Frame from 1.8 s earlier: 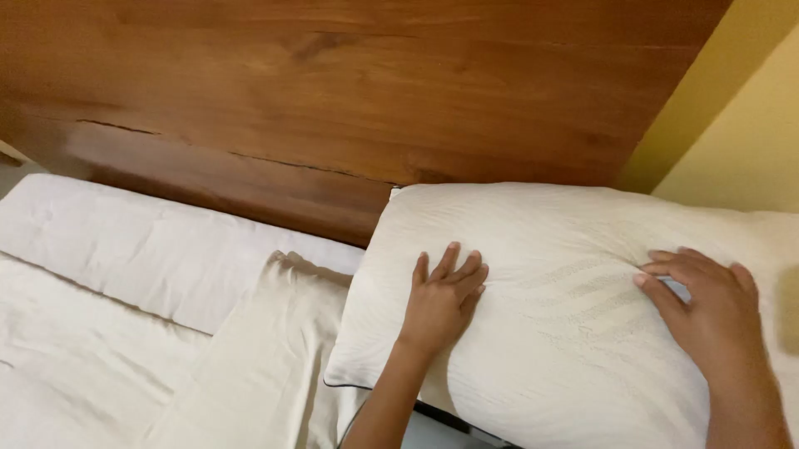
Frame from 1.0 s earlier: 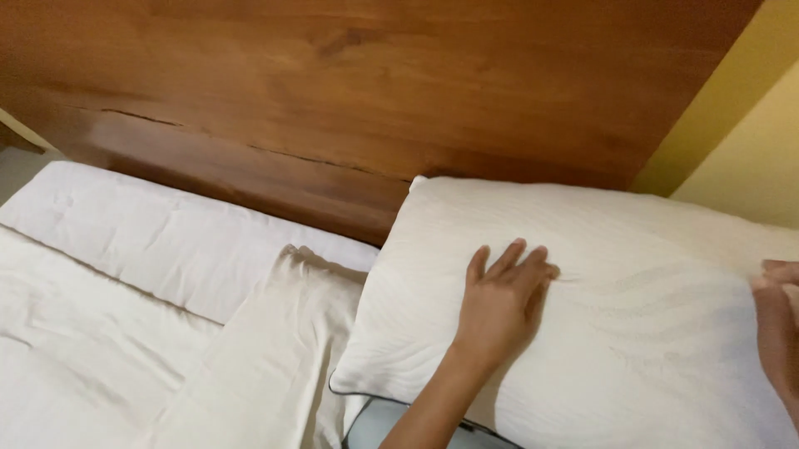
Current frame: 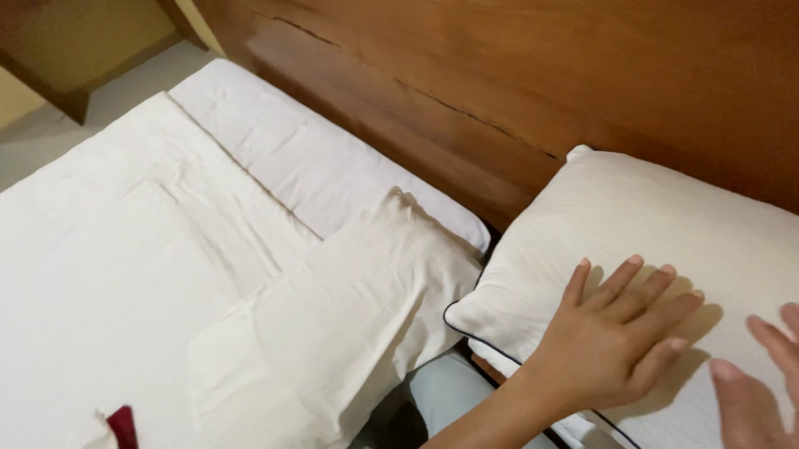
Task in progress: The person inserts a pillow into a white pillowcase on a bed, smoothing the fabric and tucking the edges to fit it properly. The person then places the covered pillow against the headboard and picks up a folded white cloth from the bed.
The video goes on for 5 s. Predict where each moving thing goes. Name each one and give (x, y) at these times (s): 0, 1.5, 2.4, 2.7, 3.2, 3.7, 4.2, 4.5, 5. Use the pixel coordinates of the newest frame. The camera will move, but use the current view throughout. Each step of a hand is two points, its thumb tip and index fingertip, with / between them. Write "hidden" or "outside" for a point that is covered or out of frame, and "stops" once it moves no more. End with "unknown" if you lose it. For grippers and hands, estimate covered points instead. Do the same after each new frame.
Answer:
white pillow with dark piping: hidden (346, 309) (292, 341) (314, 341) (320, 362) (306, 362) (317, 356) (331, 347) (343, 339)
cream pillowcase: (331, 324) (330, 306) (267, 342) (292, 337) (302, 359) (276, 361) (276, 334) (294, 330) (311, 313)
left hand: (673, 349)/(685, 299) (219, 389)/(219, 400) outside (262, 381)/(251, 379) (236, 419)/(240, 425) (385, 421)/(376, 404) (347, 341)/(348, 343) (415, 348)/(400, 328) (435, 327)/(437, 318)

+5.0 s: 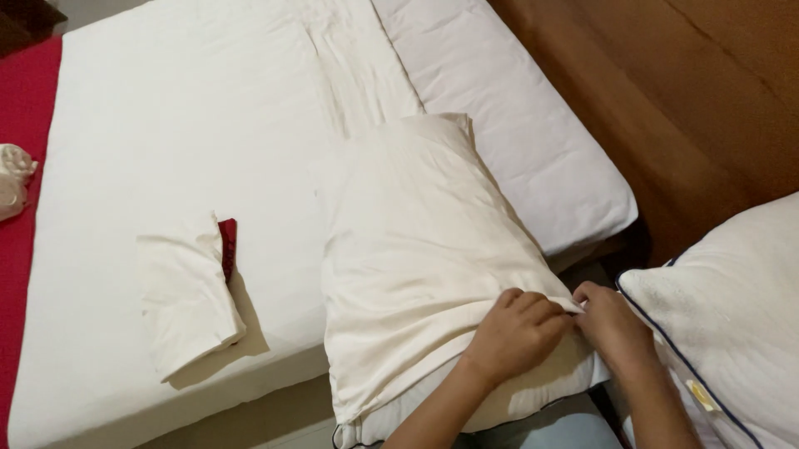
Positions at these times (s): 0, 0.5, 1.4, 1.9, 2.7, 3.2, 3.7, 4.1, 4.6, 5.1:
white pillow with dark piping: (437, 284) (431, 285) (416, 286) (413, 291) (413, 294) (399, 302) (417, 289) (419, 283) (409, 312) (416, 307)
cream pillowcase: (424, 249) (417, 248) (394, 236) (388, 246) (391, 240) (370, 235) (391, 234) (397, 227) (391, 239) (394, 240)
left hand: (555, 328)/(562, 318) (568, 347)/(559, 342) (395, 341)/(403, 313) (332, 382)/(337, 342) (338, 325)/(340, 304) (415, 370)/(420, 350) (551, 383)/(531, 307) (535, 334)/(521, 334) (514, 395)/(515, 387) (382, 361)/(378, 347)
right hand: (581, 320)/(576, 309) (569, 312)/(567, 308) (435, 358)/(432, 330) (365, 397)/(361, 372) (397, 398)/(397, 396) (441, 295)/(443, 281) (535, 287)/(530, 299) (539, 280)/(537, 287) (486, 288)/(500, 276) (456, 318)/(465, 314)

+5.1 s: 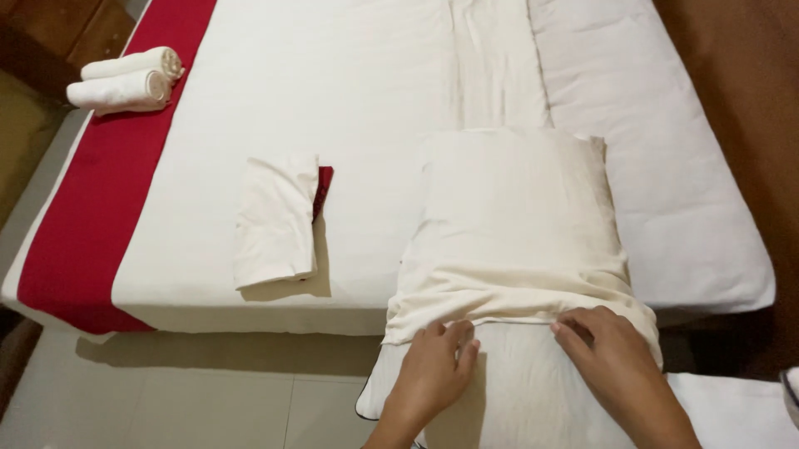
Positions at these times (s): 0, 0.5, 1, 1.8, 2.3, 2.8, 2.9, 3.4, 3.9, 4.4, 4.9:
white pillow with dark piping: (518, 306) (516, 289) (521, 294) (528, 309) (531, 315) (510, 314) (511, 313) (513, 318) (513, 323) (513, 330) (511, 323)
cream pillowcase: (514, 234) (510, 216) (516, 214) (515, 228) (516, 222) (501, 228) (502, 227) (509, 225) (513, 225) (504, 230) (501, 226)
left hand: (472, 343)/(467, 329) (437, 273)/(444, 272) (443, 301)/(417, 270) (416, 289)/(430, 308) (433, 248)/(432, 259) (590, 400)/(574, 338) (639, 437)/(634, 379) (674, 434)/(651, 427) (644, 444)/(640, 433) (443, 295)/(425, 284) (448, 285)/(426, 288)
right hand: (560, 330)/(566, 329) (540, 312)/(550, 287) (547, 315)/(549, 295) (435, 366)/(412, 358) (456, 379)/(445, 389) (608, 323)/(606, 317) (630, 321)/(621, 322) (638, 325)/(627, 320) (609, 291)/(616, 281) (514, 319)/(533, 290) (520, 316)/(553, 285)

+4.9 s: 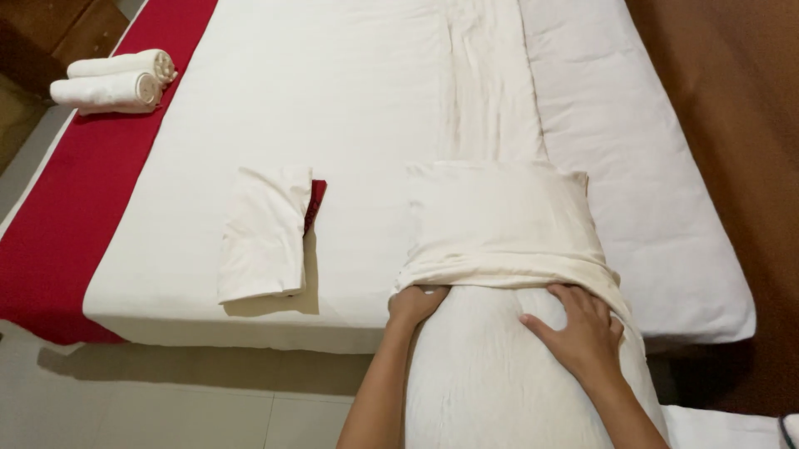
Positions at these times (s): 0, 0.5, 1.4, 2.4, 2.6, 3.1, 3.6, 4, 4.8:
white pillow with dark piping: (509, 327) (531, 324) (524, 329) (510, 340) (505, 330) (499, 316) (504, 321) (500, 320) (531, 318)
cream pillowcase: (502, 231) (517, 228) (508, 235) (517, 237) (513, 230) (504, 218) (513, 221) (508, 222) (522, 214)
left hand: (447, 288)/(424, 291) (437, 271)/(437, 293) (443, 266)/(441, 263) (660, 416)/(645, 403) (645, 399)/(624, 396) (636, 398)/(619, 400) (461, 282)/(450, 272) (443, 266)/(426, 258) (446, 247)/(443, 269)
right hand: (519, 320)/(552, 290) (458, 352)/(422, 330) (448, 359)/(435, 353) (642, 345)/(627, 341) (616, 318)/(606, 311) (582, 267)/(591, 258) (541, 295)/(553, 278) (532, 292)/(535, 275) (444, 304)/(433, 305)

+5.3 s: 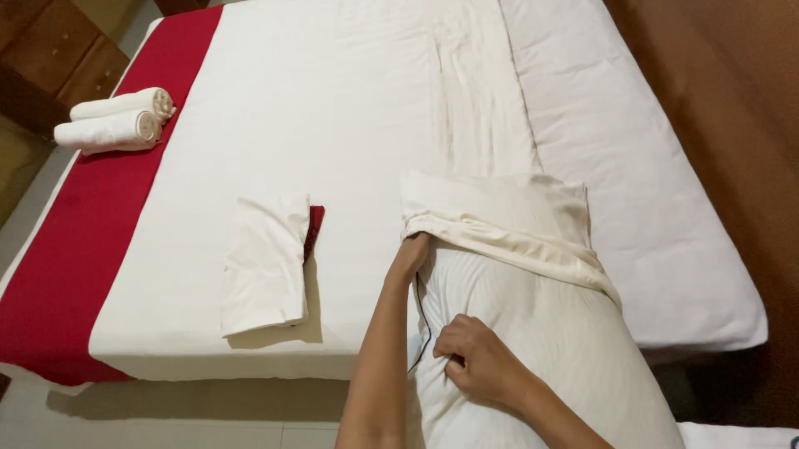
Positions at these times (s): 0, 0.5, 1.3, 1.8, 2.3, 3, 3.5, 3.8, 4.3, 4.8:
white pillow with dark piping: (522, 337) (503, 341) (506, 342) (522, 345) (546, 345) (557, 339) (549, 327) (551, 327) (518, 335) (515, 339)
cream pillowcase: (506, 224) (497, 232) (506, 233) (525, 233) (539, 238) (535, 239) (533, 222) (532, 217) (518, 217) (524, 226)
left hand: (427, 236)/(424, 238) (562, 330)/(543, 293) (632, 391)/(617, 398) outside/(653, 448) (499, 306)/(485, 287) (456, 294)/(457, 294) (467, 223)/(442, 225) (500, 237)/(456, 226) (582, 309)/(557, 264) (596, 307)/(576, 317)
right hand: (457, 362)/(443, 362) (568, 300)/(568, 285) (587, 280)/(578, 275) (590, 265)/(606, 254) (512, 301)/(534, 280) (479, 310)/(495, 319) (488, 350)/(503, 359) (486, 333)/(499, 346) (587, 289)/(587, 294) (598, 297)/(594, 301)

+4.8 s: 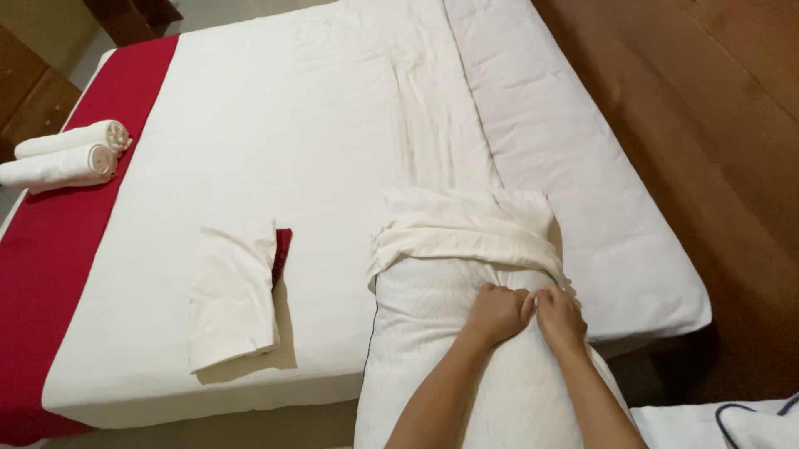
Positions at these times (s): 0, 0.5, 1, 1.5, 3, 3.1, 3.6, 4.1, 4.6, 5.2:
white pillow with dark piping: (468, 343) (465, 328) (479, 338) (486, 331) (479, 333) (473, 332) (474, 332) (479, 317) (480, 318) (491, 317)
cream pillowcase: (464, 231) (461, 216) (466, 219) (466, 219) (466, 219) (466, 219) (471, 226) (427, 207) (430, 228) (428, 172)
left hand: (536, 302)/(522, 314) (529, 346)/(519, 362) (546, 339)/(539, 331) (446, 327)/(461, 323) (487, 274)/(477, 278) (486, 271)/(473, 281) (497, 325)/(475, 332) (497, 263)/(486, 271) (423, 227)/(440, 222) (450, 188)/(454, 168)
right hand: (539, 292)/(538, 297) (531, 232)/(544, 220) (459, 286)/(489, 286) (467, 296)/(486, 305) (481, 346)/(492, 355) (485, 334)/(493, 342) (575, 208)/(588, 192) (461, 223)/(467, 194) (499, 238)/(501, 221) (511, 257)/(508, 248)

